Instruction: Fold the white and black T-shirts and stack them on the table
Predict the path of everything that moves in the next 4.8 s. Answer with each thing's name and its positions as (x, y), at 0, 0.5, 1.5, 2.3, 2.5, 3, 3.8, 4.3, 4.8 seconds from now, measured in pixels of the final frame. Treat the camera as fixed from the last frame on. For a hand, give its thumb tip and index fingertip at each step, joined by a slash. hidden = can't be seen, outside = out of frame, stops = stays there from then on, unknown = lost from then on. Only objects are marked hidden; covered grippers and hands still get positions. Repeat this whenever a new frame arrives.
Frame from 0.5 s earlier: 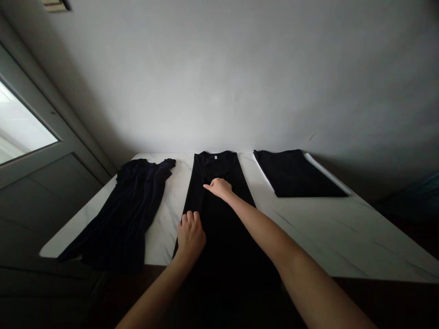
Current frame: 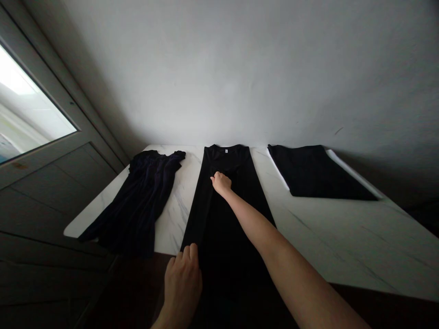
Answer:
black T-shirt with white neck label: (225, 210) (226, 212) (229, 199) (226, 199) (227, 199) (225, 196) (227, 203) stops
left hand: (187, 267)/(194, 255) (205, 290)/(216, 281) (201, 207)/(207, 209) (220, 170)/(222, 168) (221, 172)/(222, 172) (231, 159)/(234, 152) (232, 162)/(233, 156) (224, 193)/(217, 180) (199, 279)/(215, 268)
right hand: (212, 178)/(215, 178) (212, 178)/(215, 177) (197, 255)/(188, 233) (221, 159)/(223, 157) (225, 162)/(224, 161) (236, 154)/(237, 150) (237, 156)/(243, 152) (232, 196)/(234, 184) (262, 282)/(250, 257)

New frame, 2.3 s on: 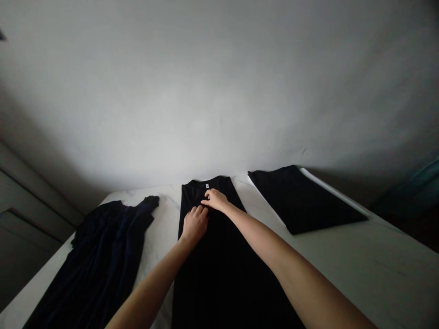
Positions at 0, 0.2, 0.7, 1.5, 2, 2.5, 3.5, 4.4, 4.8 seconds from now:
black T-shirt with white neck label: (218, 251) (220, 252) (217, 247) (220, 254) (220, 254) (220, 254) (221, 252) (212, 221) (211, 219)
left hand: (204, 217)/(206, 213) (206, 219)/(208, 217) (215, 198)/(216, 189) (217, 201)/(216, 192) (215, 253)/(202, 232) outside outside (190, 181)/(191, 184) (191, 180)/(190, 184)
right hand: (203, 201)/(205, 197) (208, 203)/(207, 201) (220, 191)/(219, 184) (221, 193)/(226, 185) (226, 256)/(225, 233) outside (297, 315)/(287, 307) (224, 177)/(223, 180) (223, 176)/(224, 179)

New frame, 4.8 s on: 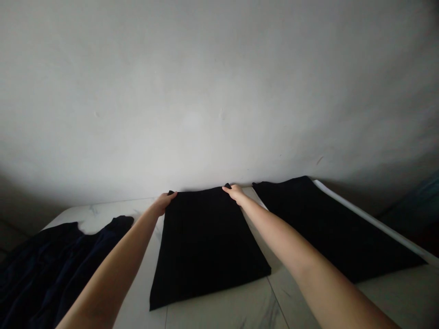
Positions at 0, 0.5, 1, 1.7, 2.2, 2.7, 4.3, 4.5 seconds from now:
black T-shirt with white neck label: (205, 240) (205, 230) (209, 242) (227, 328) outside outside outside outside
left hand: (180, 192)/(178, 198) (176, 217)/(165, 217) (163, 318)/(149, 301) outside outside outside (182, 256)/(175, 248) (188, 263)/(179, 252)

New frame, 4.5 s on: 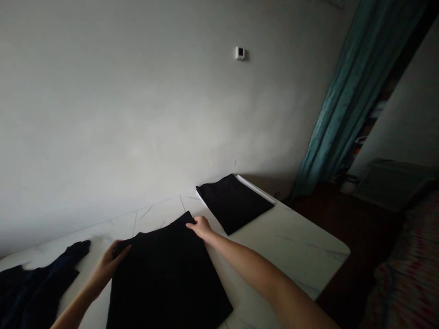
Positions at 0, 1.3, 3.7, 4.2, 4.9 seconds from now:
black T-shirt with white neck label: (167, 276) (231, 202) (234, 199) (213, 206) (213, 206)
left hand: (135, 245)/(132, 246) (206, 178)/(205, 180) (226, 223)/(216, 219) (230, 201)/(226, 193) (216, 195)/(215, 189)
right hand: (185, 226)/(190, 228) (230, 173)/(232, 174) (255, 198)/(262, 201) (227, 196)/(223, 190) (227, 182)/(228, 181)

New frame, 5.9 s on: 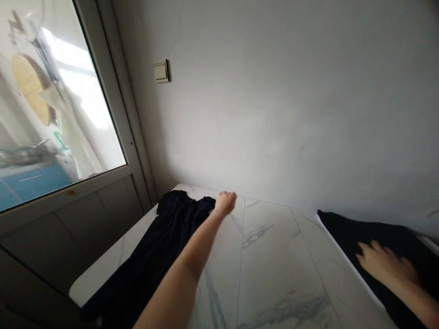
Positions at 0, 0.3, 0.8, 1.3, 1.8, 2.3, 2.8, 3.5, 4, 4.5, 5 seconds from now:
navy T-shirt: (161, 251) (176, 245) (178, 242) (169, 248) (211, 266) (407, 200) outside (330, 304) (266, 262) (264, 257) (274, 277)
left hand: (235, 198)/(235, 199) (185, 192)/(186, 194) (174, 201)/(178, 197) (176, 189)/(174, 189) (192, 161)/(186, 160) (264, 115)/(253, 117) (304, 128)/(282, 132) (262, 168)/(253, 172) (241, 198)/(237, 200) (240, 196)/(239, 196) (280, 233)/(283, 224)

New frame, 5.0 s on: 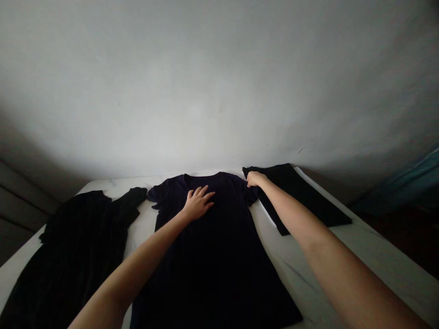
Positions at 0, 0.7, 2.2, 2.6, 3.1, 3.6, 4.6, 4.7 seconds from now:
navy T-shirt: (211, 242) (206, 244) (206, 244) (206, 244) (206, 244) (206, 244) (204, 225) (204, 225)
left hand: (212, 203)/(215, 193) (197, 254)/(200, 233) (187, 251)/(190, 235) (180, 227)/(178, 212) (198, 217)/(198, 203) (187, 201)/(185, 191) (182, 178)/(183, 174) (193, 184)/(193, 177)
right hand: (241, 180)/(244, 177) (225, 237)/(226, 218) (224, 238)/(221, 225) (219, 223)/(219, 208) (204, 218)/(201, 205) (217, 195)/(221, 185) (218, 175)/(218, 171) (208, 183)/(207, 177)

